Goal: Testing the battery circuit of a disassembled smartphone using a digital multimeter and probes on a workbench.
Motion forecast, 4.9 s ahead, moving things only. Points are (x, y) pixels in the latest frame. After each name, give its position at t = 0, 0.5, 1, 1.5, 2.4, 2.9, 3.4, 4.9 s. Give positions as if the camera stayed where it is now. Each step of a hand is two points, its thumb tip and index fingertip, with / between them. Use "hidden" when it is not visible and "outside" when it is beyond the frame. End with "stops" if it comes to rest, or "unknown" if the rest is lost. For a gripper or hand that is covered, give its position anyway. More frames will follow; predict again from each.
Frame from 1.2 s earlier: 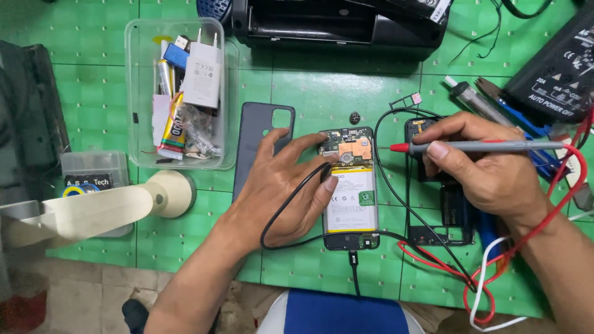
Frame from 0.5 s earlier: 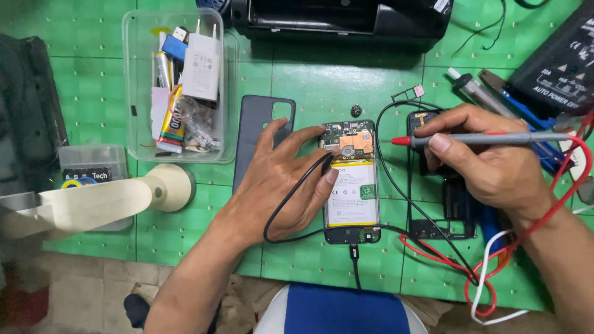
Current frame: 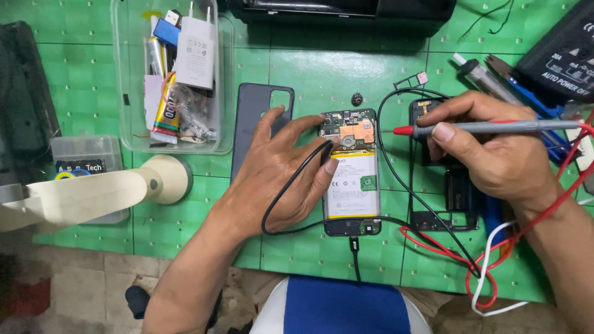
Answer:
red and grey multimeter probe: (478, 127) (477, 128) (477, 129) (477, 128) (471, 132) (470, 132) (463, 144) (454, 145)
black multimeter probe: (327, 148) (327, 146) (326, 146) (320, 138) (340, 150) (342, 153) (342, 158) (346, 166)
left hand: (330, 163)/(332, 149) (330, 162)/(334, 147) (329, 162)/(330, 150) (326, 158)/(329, 140) (348, 163)/(361, 144) (352, 164)/(366, 145) (352, 165)/(361, 152) (358, 168)/(364, 142)
right hand: (435, 126)/(425, 122) (434, 126)/(423, 121) (434, 128)/(425, 124) (435, 128)/(425, 124) (432, 132)/(420, 125) (430, 133)/(418, 127) (420, 145)/(411, 137) (413, 147)/(409, 142)

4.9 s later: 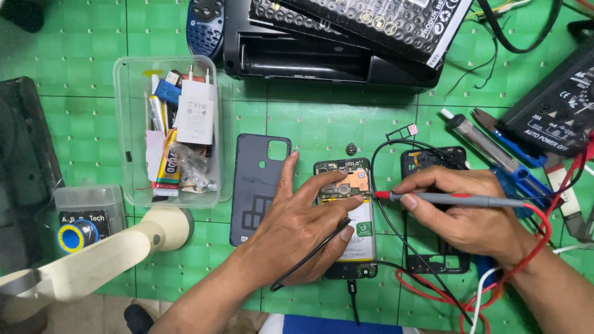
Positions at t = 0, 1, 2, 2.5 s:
black multimeter probe: (342, 225) (326, 214) (327, 188) (329, 188)
left hand: (353, 228)/(358, 200) (340, 216)/(339, 205) (342, 189)/(348, 183) (344, 190)/(350, 183)

